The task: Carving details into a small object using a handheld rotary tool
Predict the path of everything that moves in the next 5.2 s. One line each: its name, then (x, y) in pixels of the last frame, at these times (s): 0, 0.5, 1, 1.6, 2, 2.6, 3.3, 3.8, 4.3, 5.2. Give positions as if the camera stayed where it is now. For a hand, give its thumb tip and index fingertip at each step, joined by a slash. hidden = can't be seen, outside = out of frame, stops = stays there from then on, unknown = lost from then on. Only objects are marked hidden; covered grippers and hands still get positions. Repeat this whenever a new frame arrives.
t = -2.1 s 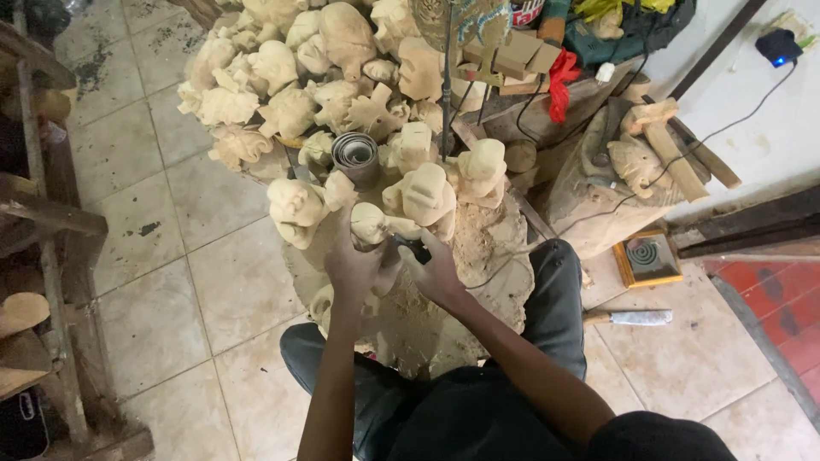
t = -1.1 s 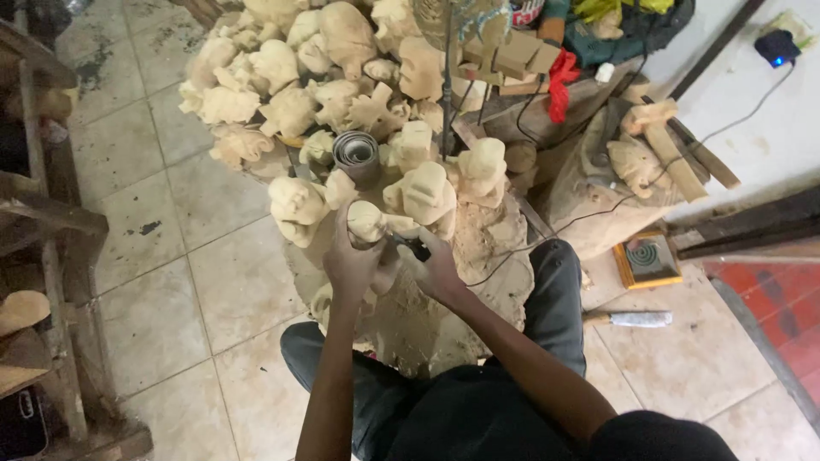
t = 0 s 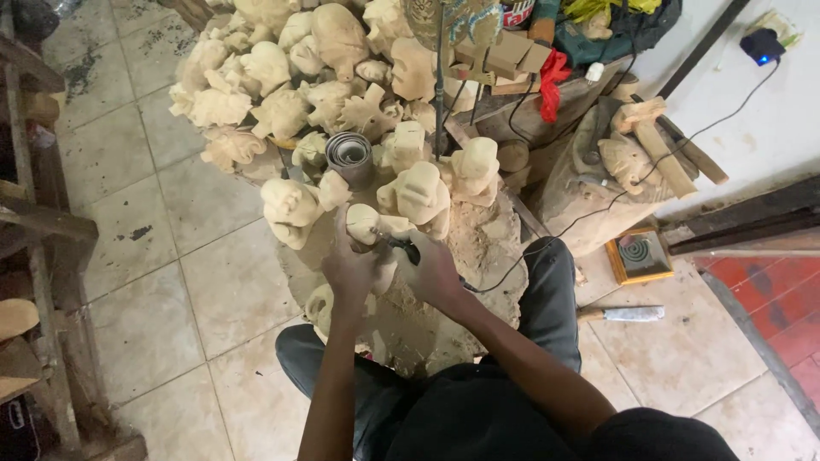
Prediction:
pale carved wooden figurine: (374, 241) (375, 240) (377, 236) (378, 249) (393, 250) (368, 248) (377, 235) stops
black corded rotary tool: (418, 255) (424, 252) (427, 237) (434, 244) (447, 246) (429, 251) (417, 264) (416, 265) (417, 266) (426, 263)
left hand: (388, 239)/(345, 202) (390, 237)/(344, 201) (385, 237)/(350, 199) (392, 247)/(345, 213) (399, 266)/(396, 208) (378, 267)/(343, 227) (387, 259)/(342, 251) (387, 261)/(344, 251) (381, 261)/(342, 256) (389, 264)/(345, 258)
right hand: (395, 249)/(401, 238) (395, 241)/(403, 240) (402, 234)/(401, 225) (407, 245)/(411, 232) (426, 243)/(425, 231) (406, 248)/(404, 236) (393, 261)/(394, 252) (394, 262)/(390, 253) (398, 262)/(396, 256) (402, 263)/(404, 257)

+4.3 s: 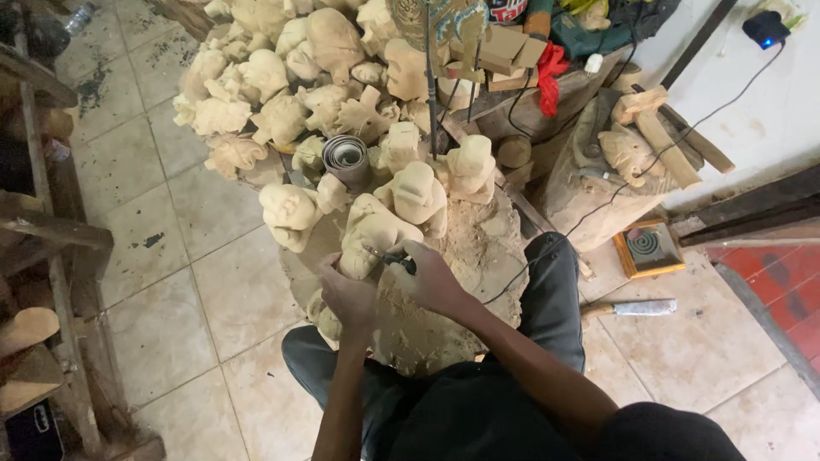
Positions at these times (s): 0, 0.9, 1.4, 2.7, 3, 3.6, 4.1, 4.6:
left hand: (376, 261)/(338, 257) (384, 264)/(340, 259) (382, 261)/(340, 258) (381, 265)/(341, 260) (383, 269)/(341, 261) (385, 272)/(344, 263) (370, 280)/(341, 263) (376, 277)/(340, 262)

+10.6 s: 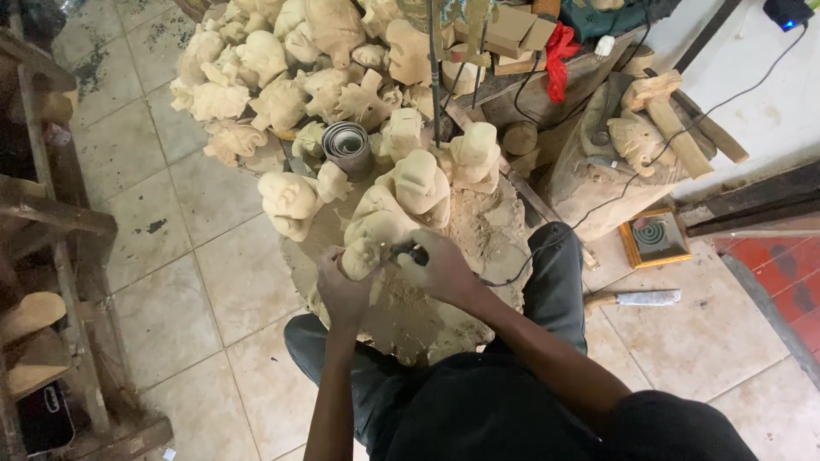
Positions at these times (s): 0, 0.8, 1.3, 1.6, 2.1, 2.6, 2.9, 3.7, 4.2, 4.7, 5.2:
pale carved wooden figurine: (375, 233) (360, 225) (369, 240) (381, 245) (385, 246) stops
black corded rotary tool: (424, 257) (426, 253) (433, 251) (434, 254) (442, 250) (449, 242) (453, 241) (445, 245) (449, 241) stops
left hand: (380, 266)/(342, 252) (353, 240)/(317, 198) (366, 247)/(346, 190) (384, 248)/(369, 192) (391, 248)/(376, 193) (394, 250)/(383, 194) stops
right hand: (399, 254)/(398, 246) (406, 253)/(401, 242) (409, 249)/(410, 238) (410, 250)/(412, 240) (415, 249)/(414, 242) (421, 247)/(421, 242) stops

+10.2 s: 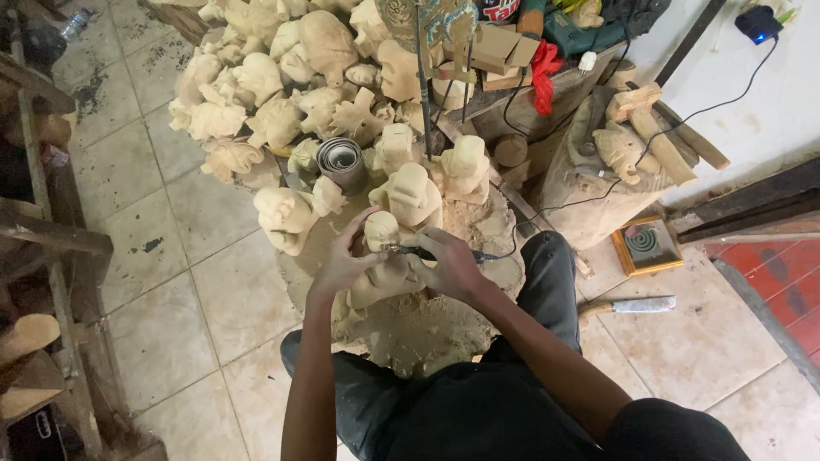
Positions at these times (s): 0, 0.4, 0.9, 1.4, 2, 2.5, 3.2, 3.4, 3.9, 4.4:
black corded rotary tool: (436, 254) (435, 254) (441, 257) (435, 259) (431, 255) (432, 255) (434, 258) (435, 255) (434, 240) (445, 237)

